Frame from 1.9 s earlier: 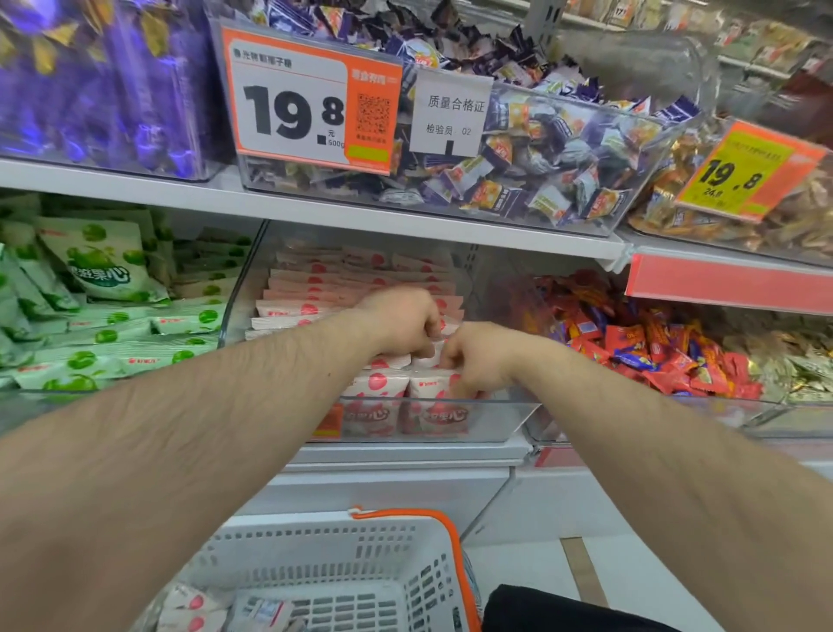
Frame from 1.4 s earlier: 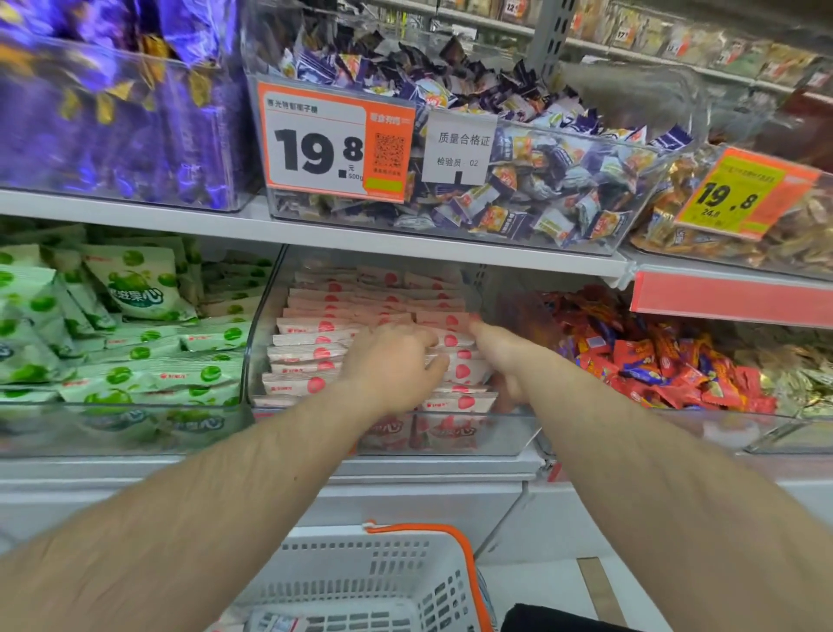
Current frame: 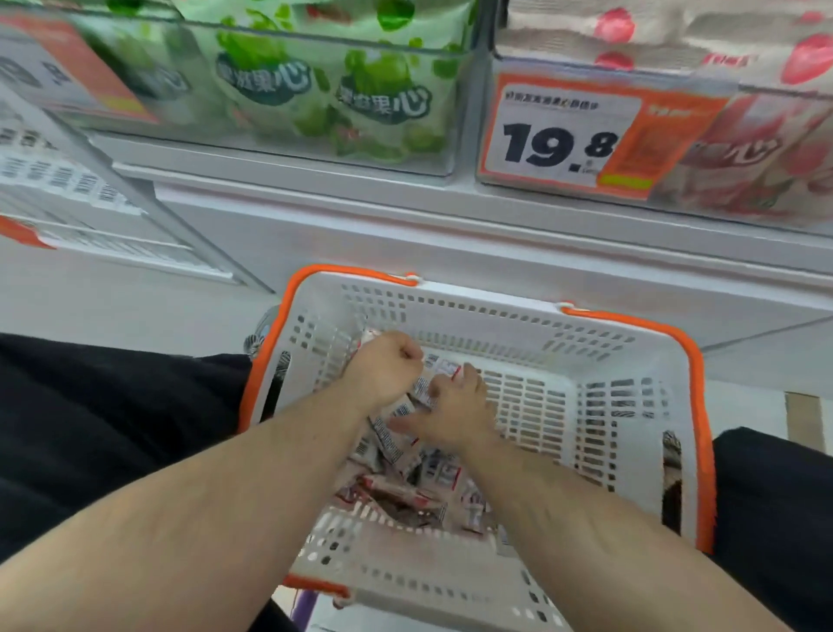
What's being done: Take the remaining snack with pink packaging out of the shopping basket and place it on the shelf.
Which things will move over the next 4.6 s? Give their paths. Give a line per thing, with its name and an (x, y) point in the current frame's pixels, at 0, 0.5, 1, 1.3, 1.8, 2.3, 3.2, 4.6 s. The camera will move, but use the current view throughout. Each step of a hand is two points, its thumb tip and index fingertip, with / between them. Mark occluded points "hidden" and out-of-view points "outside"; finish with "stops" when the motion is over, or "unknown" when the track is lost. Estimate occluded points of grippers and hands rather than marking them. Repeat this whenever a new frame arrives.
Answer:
pink snack packet: hidden hidden hidden (492, 399) (587, 323) (619, 416) (723, 312) outside
pink snack packet: hidden hidden hidden hidden (446, 353) (510, 394) (607, 305) outside
left hand: (416, 358)/(423, 356) (399, 386)/(401, 395) (445, 430)/(378, 402) (401, 418)/(394, 406) (447, 350)/(460, 344) (551, 379)/(568, 366) (813, 140)/(733, 153) outside
right hand: (389, 424)/(429, 401) (425, 448)/(420, 450) (438, 453)/(429, 414) (499, 409)/(488, 392) (582, 323)/(575, 325) (653, 436)/(609, 401) (767, 318)/(781, 304) outside

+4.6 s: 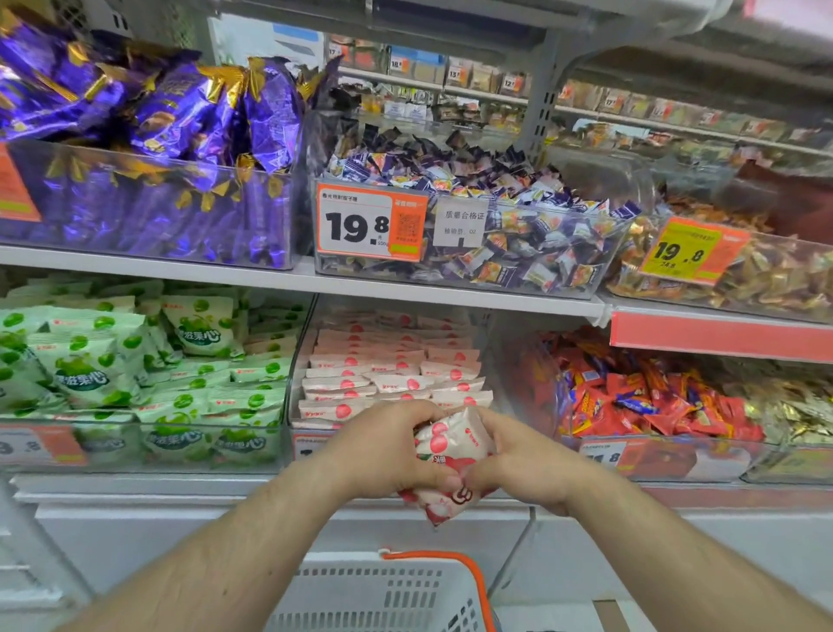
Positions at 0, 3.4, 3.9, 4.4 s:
left hand: (462, 484)/(457, 433) (471, 357)/(474, 335) (460, 354)/(451, 350) (447, 395)/(442, 381)

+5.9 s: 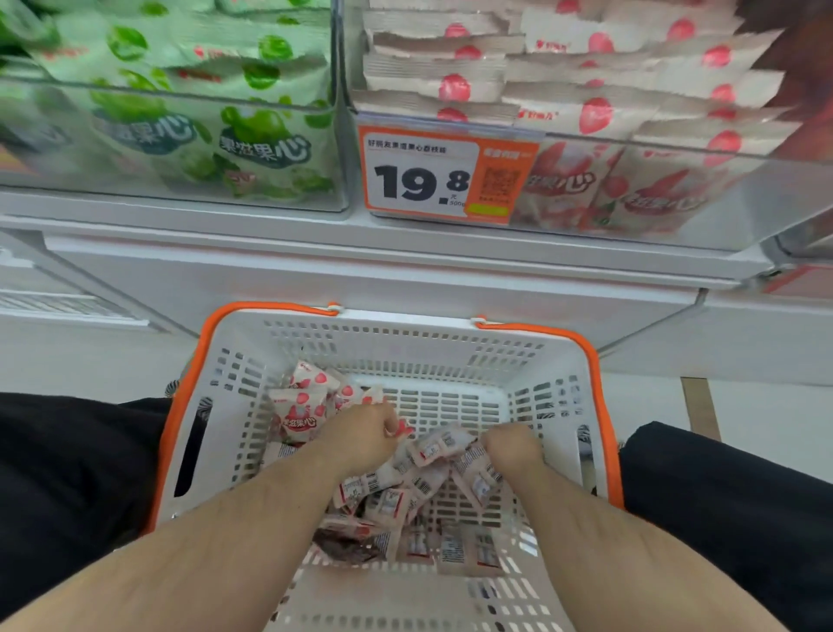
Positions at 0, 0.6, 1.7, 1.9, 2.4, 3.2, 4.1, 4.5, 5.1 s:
pink snack packet: hidden (434, 450) (520, 393) (522, 390) (462, 380) (448, 259) (468, 385) (558, 318) outside
pink snack packet: hidden hidden (411, 320) (405, 343) (378, 409) (351, 254) (428, 382) (505, 315) outside
left hand: (391, 435)/(398, 428) (389, 430)/(394, 427) (435, 303)/(401, 235) (422, 312)/(453, 259) (475, 382)/(467, 371) (438, 262)/(429, 213) (491, 402)/(490, 203) (562, 375)/(546, 99) outside
right hand: (494, 446)/(484, 446) (437, 452)/(451, 475) (532, 359)/(514, 354) (524, 339)/(525, 347) (501, 312)/(522, 312) (429, 358)/(422, 362) (469, 394)/(513, 257) (532, 402)/(556, 288) outside

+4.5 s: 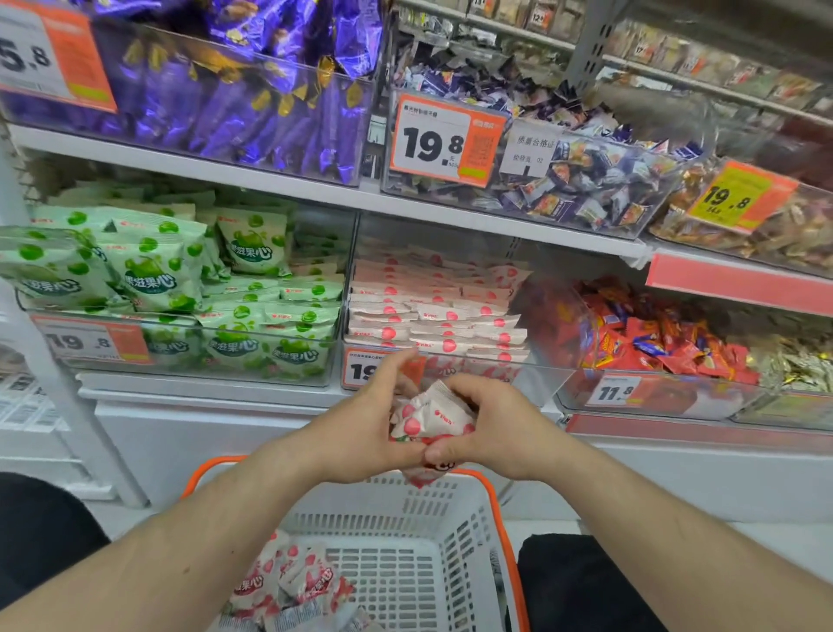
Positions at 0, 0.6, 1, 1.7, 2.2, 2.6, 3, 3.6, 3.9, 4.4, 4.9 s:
pink snack packet: (431, 424) (526, 373) (579, 319) (506, 277) (496, 284) (496, 289) hidden hidden hidden hidden hidden
pink snack packet: (411, 424) (508, 367) (571, 324) hidden hidden hidden hidden hidden hidden hidden hidden
left hand: (436, 450)/(421, 346) (534, 378)/(520, 315) (526, 336)/(517, 303) unknown
right hand: (423, 458)/(427, 409) (519, 403)/(511, 364) (566, 321)/(577, 320) (516, 279)/(517, 274) (494, 292)/(496, 274) (505, 280)/(503, 281) (509, 286)/(508, 271) (504, 278)/(483, 298) (496, 310)/(501, 318) (369, 536)/(373, 543) outside

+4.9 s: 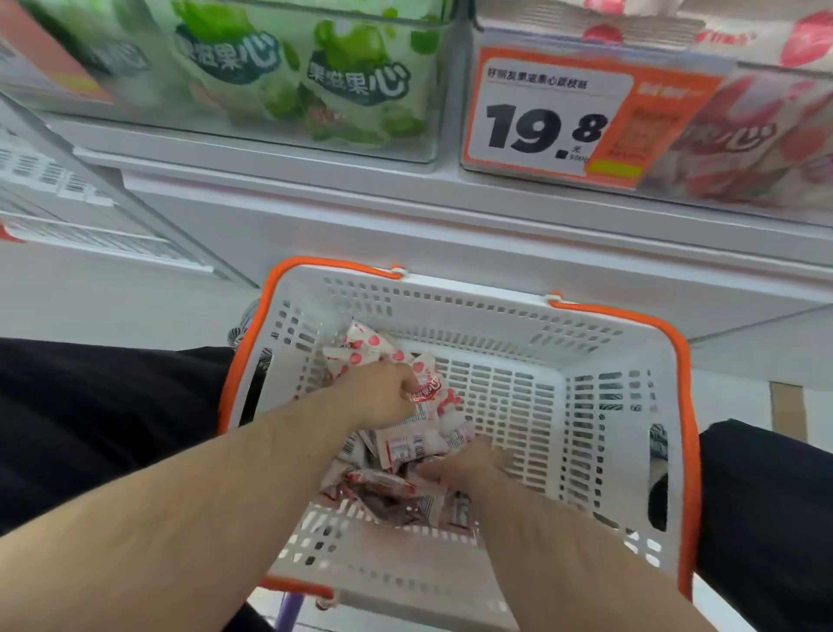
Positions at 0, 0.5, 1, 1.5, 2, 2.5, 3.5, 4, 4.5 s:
pink snack packet: hidden (457, 465) (549, 359) (561, 315) (585, 193) (564, 238) hidden outside outside
pink snack packet: hidden (429, 425) (512, 326) (469, 242) (465, 248) (522, 230) hidden outside outside
left hand: (411, 401)/(415, 389) (414, 441)/(422, 399) (528, 364)/(523, 315) (484, 259)/(509, 241) (484, 174)/(563, 152) (585, 318)/(547, 176) outside outside outside
right hand: (415, 465)/(482, 446) (471, 455)/(480, 459) (581, 280)/(563, 334) (618, 252)/(598, 276) (591, 237)/(553, 215) (599, 243)/outside unknown

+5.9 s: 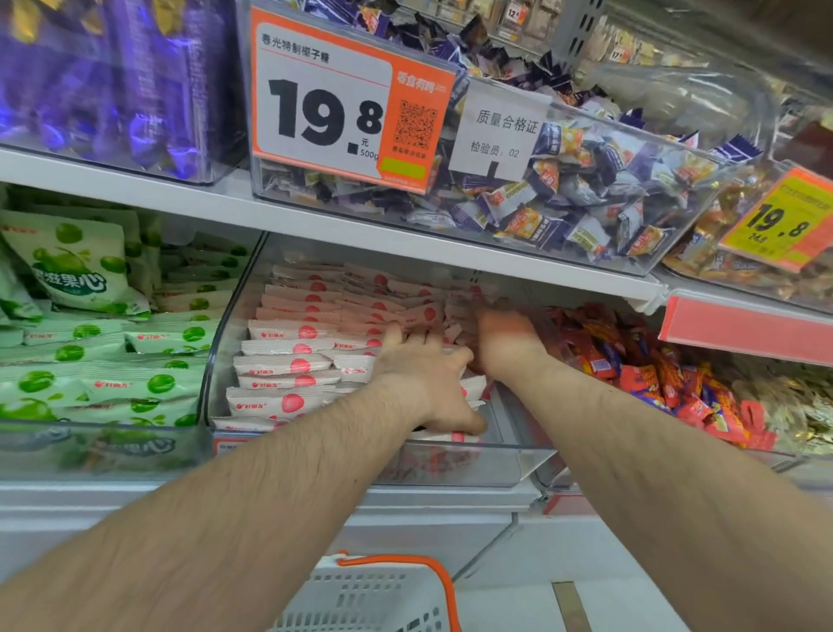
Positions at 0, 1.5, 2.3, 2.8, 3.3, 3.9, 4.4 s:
bunch of pink snack packets: hidden outside outside (272, 623) (284, 601) (495, 478) (505, 363)
left hand: (487, 420)/(468, 355) outside outside (251, 622)/(268, 561) (258, 583)/(260, 553) (494, 469)/(456, 442) (500, 422)/(486, 364)
right hand: (476, 338)/(472, 315) outside outside (315, 513)/(290, 567) (289, 522)/(280, 556) (492, 502)/(504, 486) (544, 362)/(531, 337)

